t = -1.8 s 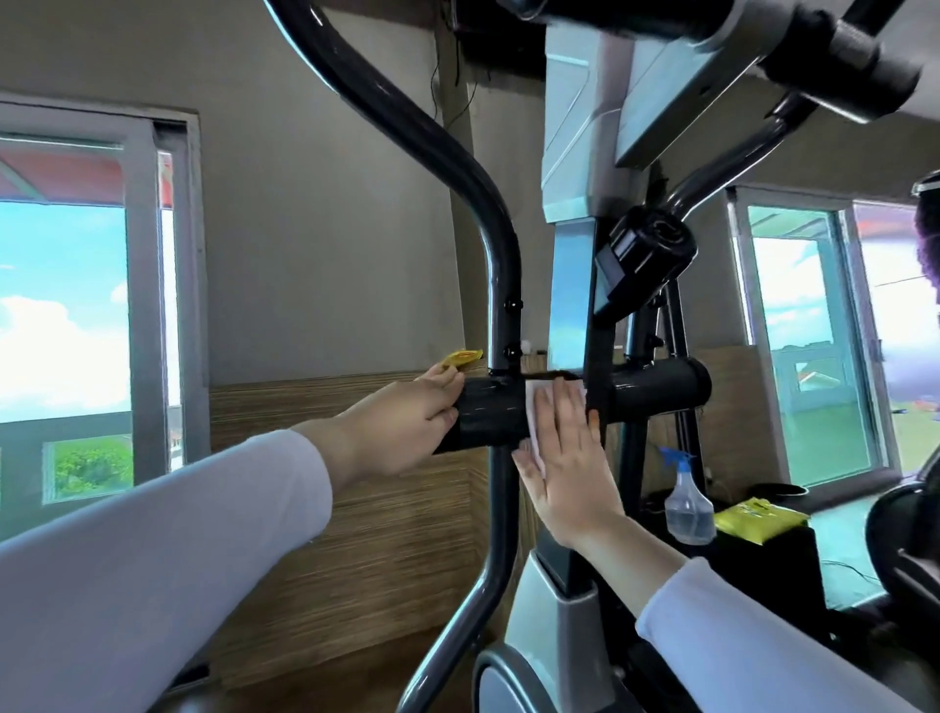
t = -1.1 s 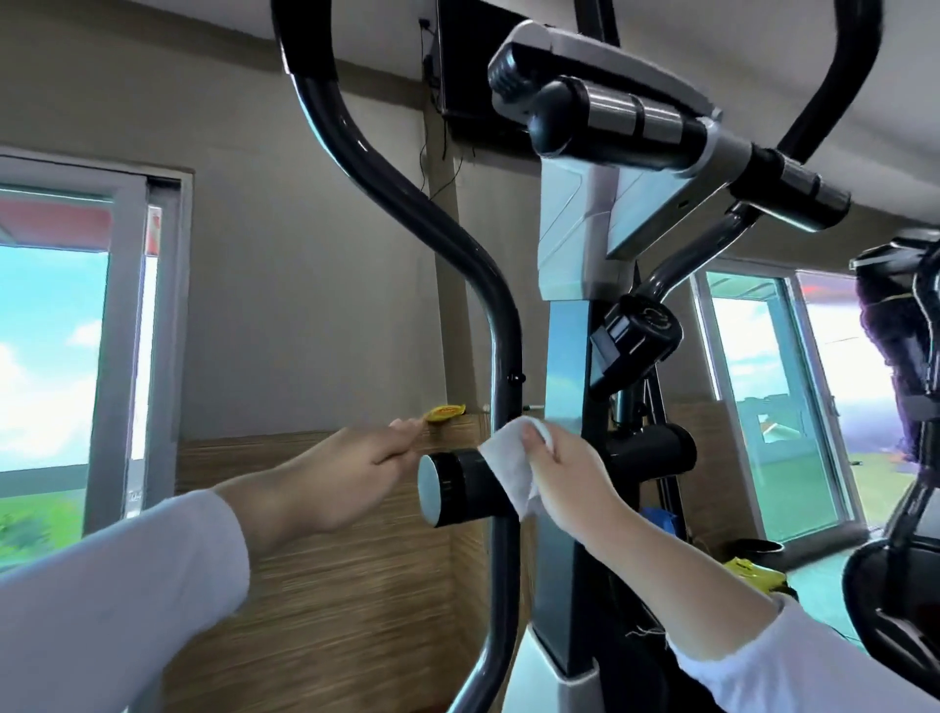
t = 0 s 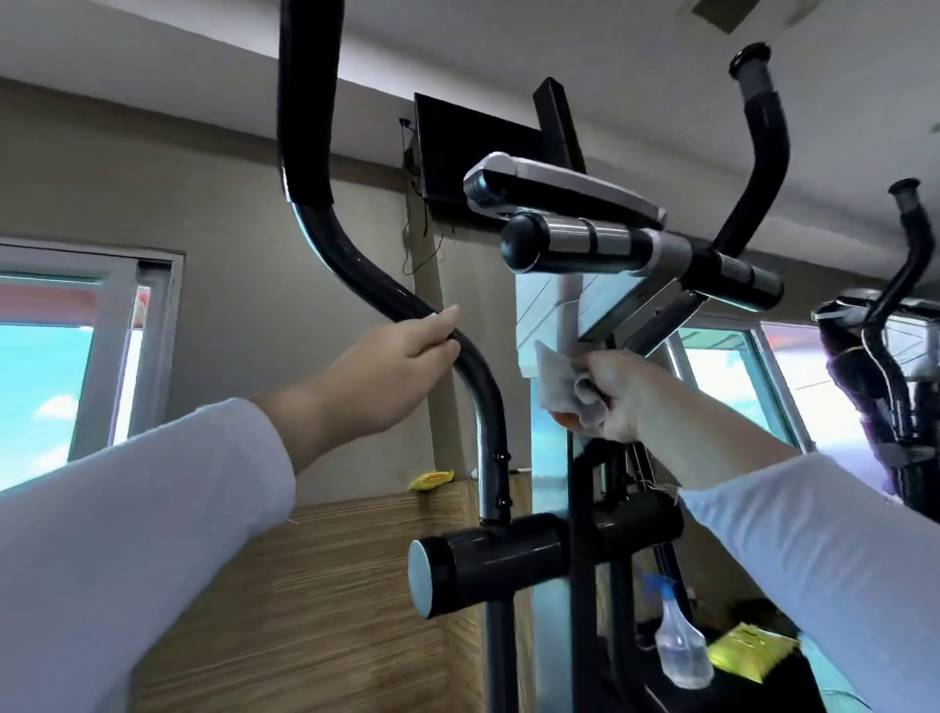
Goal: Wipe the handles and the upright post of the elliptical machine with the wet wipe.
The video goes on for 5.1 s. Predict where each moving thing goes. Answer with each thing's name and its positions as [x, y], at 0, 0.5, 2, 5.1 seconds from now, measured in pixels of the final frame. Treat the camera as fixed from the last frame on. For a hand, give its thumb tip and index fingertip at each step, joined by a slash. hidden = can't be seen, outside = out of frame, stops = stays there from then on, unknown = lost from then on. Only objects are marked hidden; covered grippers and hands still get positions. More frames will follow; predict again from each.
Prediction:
white wet wipe: [566, 387] [583, 300] [606, 232] [725, 251]
left hand: [457, 339]/[463, 299] [505, 277]/[512, 191] [488, 268]/[521, 202] [704, 251]/[706, 200]
right hand: [559, 371]/[549, 380] [601, 285]/[573, 276] [620, 206]/[573, 254] [726, 235]/[703, 257]

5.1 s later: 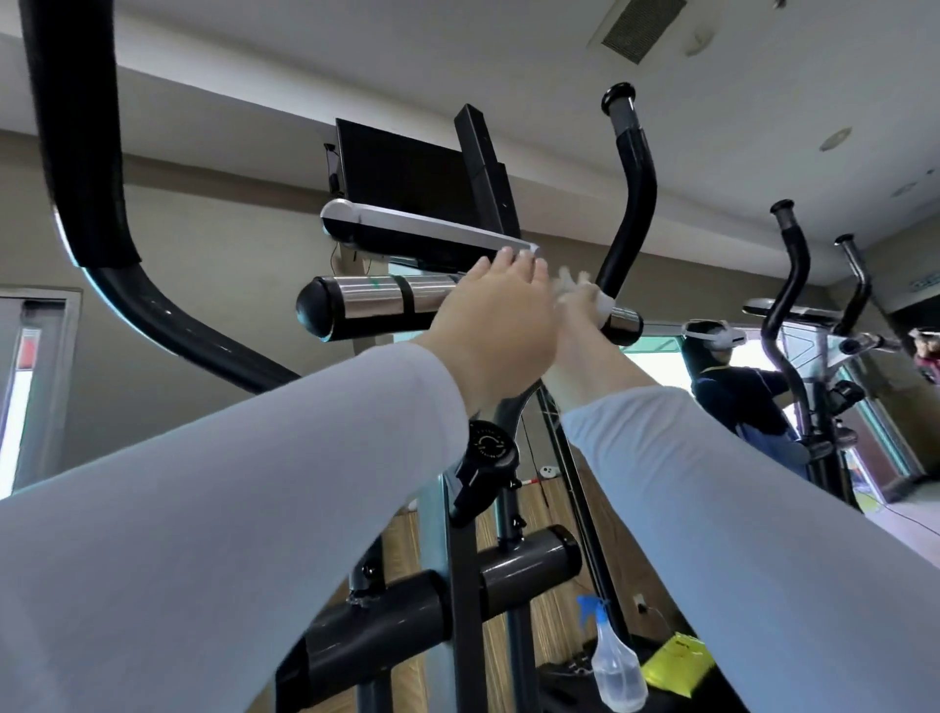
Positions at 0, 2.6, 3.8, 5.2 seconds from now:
white wet wipe: [576, 291] [463, 254] outside outside
left hand: [534, 300]/[537, 246] [351, 216]/[371, 171] outside outside
right hand: [573, 276]/[559, 297] [459, 204]/[442, 214] outside outside

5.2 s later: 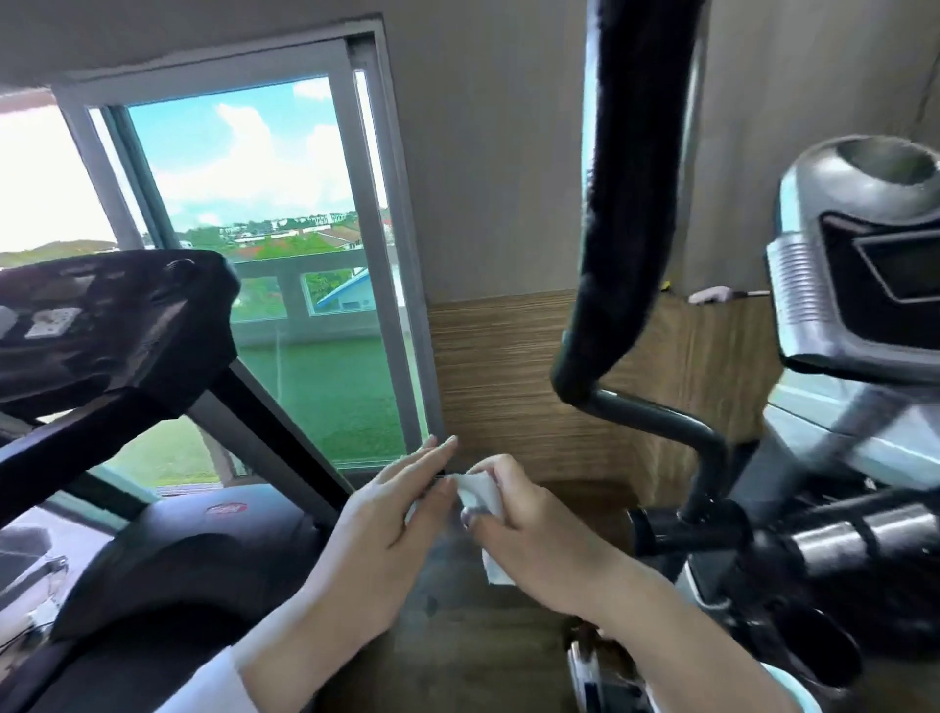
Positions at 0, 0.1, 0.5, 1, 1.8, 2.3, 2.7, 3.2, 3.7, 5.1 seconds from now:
white wet wipe: [482, 517] [533, 521] [815, 594] outside [881, 531] [860, 530] [826, 534] [793, 550] [786, 550] [808, 545]
left hand: [447, 483]/[465, 437] [510, 489]/[528, 458] [760, 532]/[764, 570] [884, 440]/[885, 480] [882, 478]/[857, 470] [818, 542]/[854, 525] [780, 565]/[792, 533] [770, 583]/[785, 550] [770, 581]/[788, 554] [767, 578]/[778, 547]
right hand: [466, 500]/[463, 484] [514, 506]/[511, 489] [774, 557]/[779, 546] outside outside/[913, 475] [905, 557]/[882, 508] [854, 548]/[842, 516] [829, 582]/[850, 564] [813, 569]/[820, 555] [826, 545]/[819, 522]

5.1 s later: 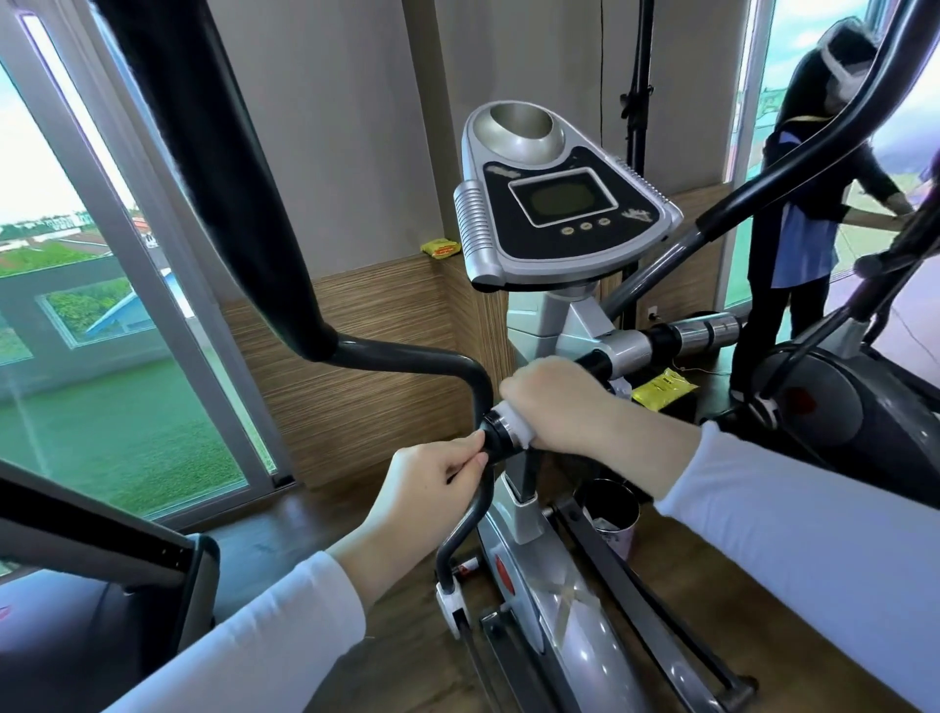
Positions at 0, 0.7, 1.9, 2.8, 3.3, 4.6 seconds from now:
white wet wipe: [514, 423] [528, 411] [651, 352] [694, 337] [657, 346] [660, 344]
left hand: [478, 456]/[485, 430] [481, 457]/[487, 431] [579, 404]/[581, 362] [639, 341]/[652, 319] stops
right hand: [524, 419]/[518, 404] [536, 407]/[532, 393] [655, 403]/[654, 331] [699, 346]/[696, 337] [656, 341]/[656, 338] [661, 347]/[663, 342]

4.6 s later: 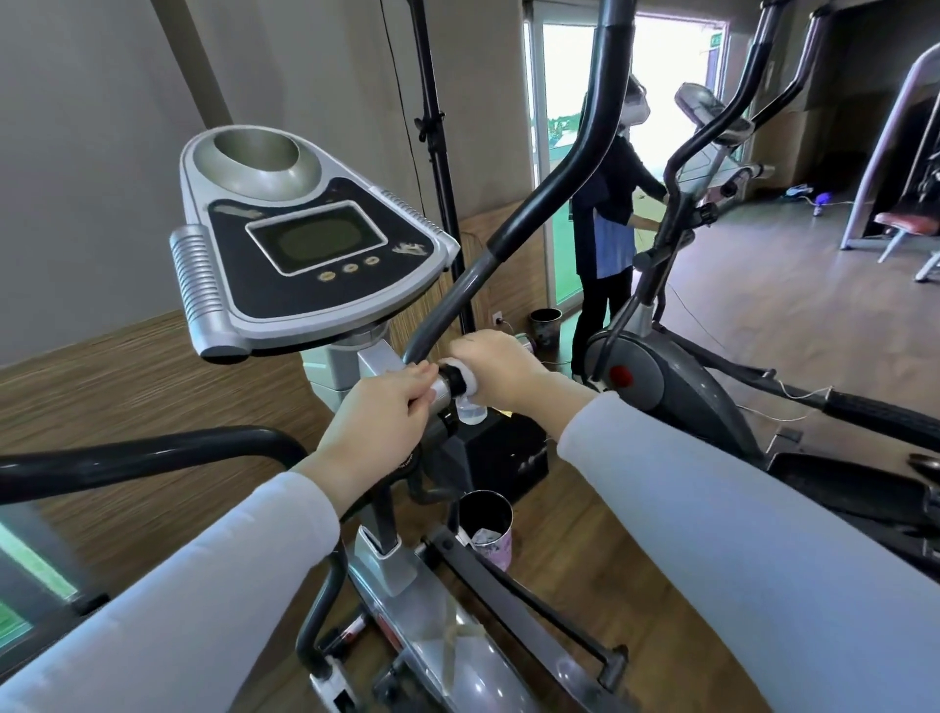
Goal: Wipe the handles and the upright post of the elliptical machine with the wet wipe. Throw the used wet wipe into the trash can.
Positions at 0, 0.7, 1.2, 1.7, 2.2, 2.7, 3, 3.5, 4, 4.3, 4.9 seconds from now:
white wet wipe: [463, 376] [504, 359] [515, 353] [531, 355] [680, 483] hidden hidden hidden hidden hidden hidden
left hand: [429, 388]/[439, 357] [428, 388]/[437, 355] [427, 386]/[439, 353] [434, 382]/[434, 378] [545, 439]/[556, 393] outside unknown
right hand: [464, 380]/[464, 375] [509, 368]/[499, 357] [525, 369]/[523, 359] [514, 373]/[528, 366] [628, 514]/[684, 477] unknown

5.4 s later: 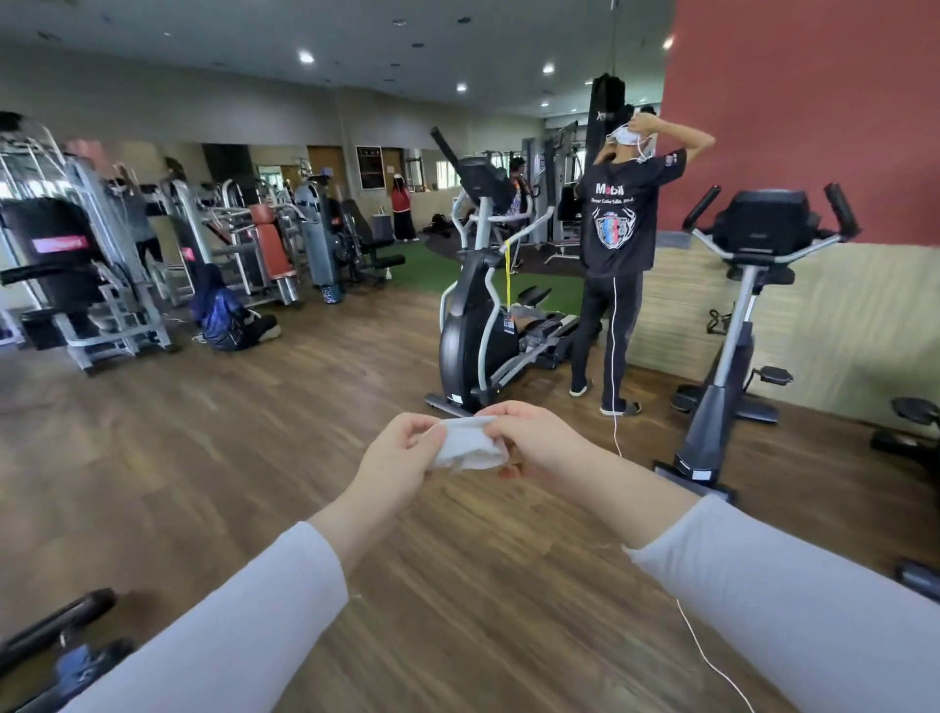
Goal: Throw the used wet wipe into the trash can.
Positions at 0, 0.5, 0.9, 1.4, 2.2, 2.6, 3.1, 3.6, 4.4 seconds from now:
white wet wipe: [468, 444] [383, 334] [235, 345] outside outside hidden hidden hidden hidden
left hand: [443, 428]/[444, 431] [371, 316]/[388, 332] [245, 333]/[236, 335] outside outside unknown
right hand: [490, 439]/[469, 430] [389, 328]/[380, 324] [238, 345]/[232, 339] outside outside unknown

